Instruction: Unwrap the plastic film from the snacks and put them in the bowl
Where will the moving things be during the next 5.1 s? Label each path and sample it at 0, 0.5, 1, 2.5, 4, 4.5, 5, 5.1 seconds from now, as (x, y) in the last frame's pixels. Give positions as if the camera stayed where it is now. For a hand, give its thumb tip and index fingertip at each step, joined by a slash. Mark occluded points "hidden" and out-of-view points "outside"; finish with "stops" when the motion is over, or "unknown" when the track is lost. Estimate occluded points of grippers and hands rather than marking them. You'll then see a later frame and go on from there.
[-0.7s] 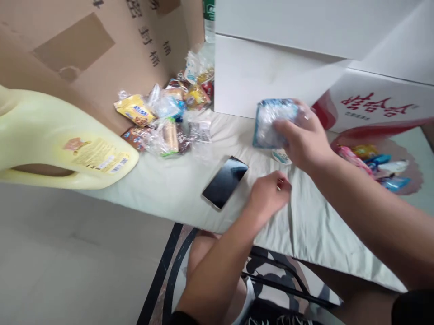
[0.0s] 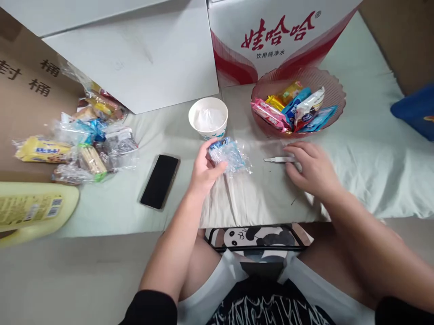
blue snack packet: (227, 155) (235, 158) (224, 165) (240, 178) (233, 183) (271, 177) (317, 118) (313, 120)
clear plastic film: (232, 157) (241, 160) (229, 164) (221, 176) (231, 196) (237, 190) (242, 193) (243, 192)
white utility knife: (290, 160) (262, 174) (279, 162) (289, 161) stops
left hand: (230, 162)/(217, 141) (242, 167)/(228, 147) (217, 161)/(205, 152) (194, 160)/(201, 156) (224, 190)/(215, 189) (223, 173)/(216, 179) (230, 177)/(222, 183) (230, 178)/(220, 184)
right hand: (287, 163)/(279, 153) (262, 179)/(258, 185) (278, 166)/(273, 163) (270, 180)/(263, 171) (237, 194)/(230, 177) (263, 183)/(256, 167) (306, 133)/(301, 112) (304, 131)/(297, 107)

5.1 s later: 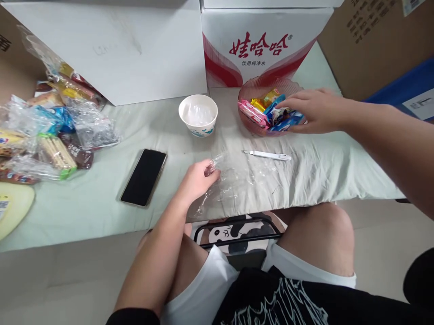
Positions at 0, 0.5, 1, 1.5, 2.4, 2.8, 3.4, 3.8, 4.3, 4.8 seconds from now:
clear plastic film: (232, 183) (226, 170) (239, 181) (243, 173) (236, 176) (239, 173) (239, 174) (236, 169) stops
left hand: (219, 172)/(210, 177) (223, 181)/(215, 183) (200, 156)/(197, 152) (235, 203)/(243, 194) (205, 178)/(205, 181) (206, 165)/(203, 170) (213, 185)/(208, 169) (203, 157)/(199, 159) (206, 153)/(196, 153) (202, 153)/(208, 151)
right hand: (281, 131)/(276, 111) (242, 173)/(228, 142) (273, 179)/(267, 183) (268, 173)/(266, 170) (266, 173)/(265, 176) (273, 172)/(273, 180) (270, 168)/(276, 175) (268, 176)/(270, 159) (272, 179)/(260, 177) (268, 177)/(265, 167)

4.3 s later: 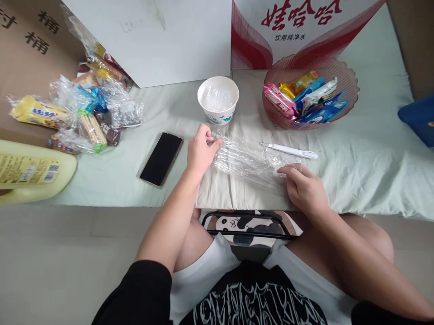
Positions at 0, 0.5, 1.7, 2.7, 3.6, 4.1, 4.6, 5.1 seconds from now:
clear plastic film: (250, 162) (251, 159) (256, 160) (251, 167) (258, 166) (250, 149) (257, 155) (241, 158)
left hand: (220, 141)/(210, 139) (217, 140)/(222, 138) (250, 161)/(251, 155) (242, 158)/(236, 142) (237, 153)/(239, 156) (228, 142)/(222, 132) (256, 163)/(254, 157) (245, 159)/(232, 160)
right hand: (289, 176)/(276, 173) (284, 174)/(283, 162) (262, 154)/(261, 154) (259, 160)/(265, 138) (276, 152)/(272, 158) (264, 155)/(270, 150) (258, 163)/(261, 162) (266, 156)/(270, 148)

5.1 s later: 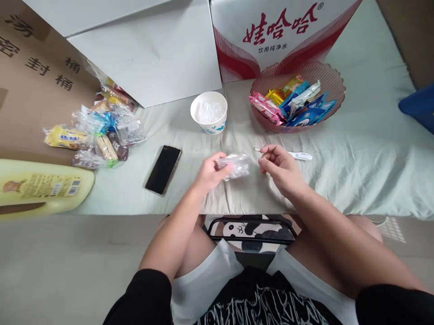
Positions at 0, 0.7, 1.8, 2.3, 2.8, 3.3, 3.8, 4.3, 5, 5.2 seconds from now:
clear plastic film: (234, 165) (208, 116) (208, 112) stops
white utility knife: (290, 154) (290, 154) (290, 154) (290, 154) (290, 154) (290, 154) (290, 154) (290, 154) (290, 154) (280, 152)
dark snack packet with red edge: (130, 132) (130, 132) (130, 132) (127, 130) (131, 123) (136, 129) (246, 168) (241, 167) (235, 164) (240, 164)
clear plastic film: (130, 130) (130, 130) (130, 130) (127, 129) (131, 122) (135, 127) (245, 167) (237, 164) (236, 161) (240, 163)
left hand: (236, 166)/(225, 167) (218, 120)/(223, 119) (136, 166)/(125, 140) (133, 132)/(126, 131) (139, 127)/(113, 109) (134, 117)/(125, 121) (241, 169)/(247, 171) (234, 170)/(235, 153) (236, 168)/(233, 162) (235, 173)/(235, 162)
right hand: (255, 162)/(260, 154) (260, 160)/(258, 160) (255, 172)/(257, 172) (255, 175)/(258, 175) (255, 176)/(257, 178) (252, 174)/(253, 176) (246, 175)/(246, 153) (246, 169)/(240, 174) (250, 188)/(238, 182) (278, 158)/(274, 148)

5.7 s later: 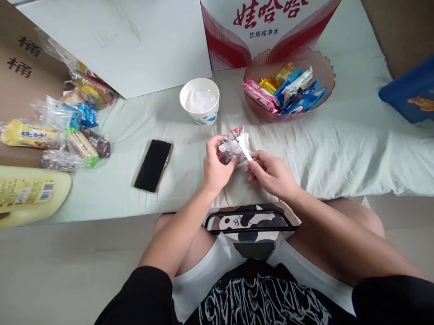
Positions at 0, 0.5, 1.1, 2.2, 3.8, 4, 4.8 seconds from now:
white utility knife: (249, 158) (276, 148) hidden (280, 137) stops
dark snack packet with red edge: (234, 146) (223, 148) (240, 152) (238, 160) (321, 58) (322, 60) (330, 69)
clear plastic film: (233, 146) (220, 145) (251, 150) (247, 161) (250, 157) (249, 156) (233, 157)
left hand: (236, 157)/(224, 139) (222, 149)/(204, 131) (204, 151)/(202, 139) (222, 162)/(212, 159) (225, 151)/(219, 155) (225, 151)/(219, 155) (204, 153)/(200, 147)
right hand: (245, 164)/(243, 165) (277, 153)/(274, 150) (289, 146)/(281, 145) (244, 170)/(241, 162) (310, 51)/(324, 49) unknown

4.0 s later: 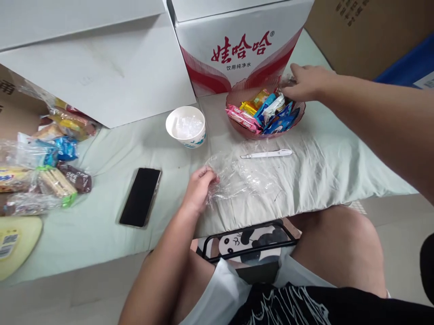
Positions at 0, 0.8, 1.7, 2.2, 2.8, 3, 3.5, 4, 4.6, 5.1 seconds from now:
dark snack packet with red edge: (292, 85) (301, 96) stops
clear plastic film: (241, 178) (225, 179) (246, 185) (249, 184) (242, 179) (244, 187) (249, 184) (251, 180) (261, 191) (250, 273)
left hand: (217, 175)/(211, 179) (195, 179)/(191, 174) (190, 172)/(188, 173) (207, 174)/(204, 176) (212, 199)/(209, 178) (209, 171)/(205, 169) (199, 174)/(197, 172) (196, 173)/(190, 161) (196, 173)/(195, 160) (220, 191)/(231, 171)

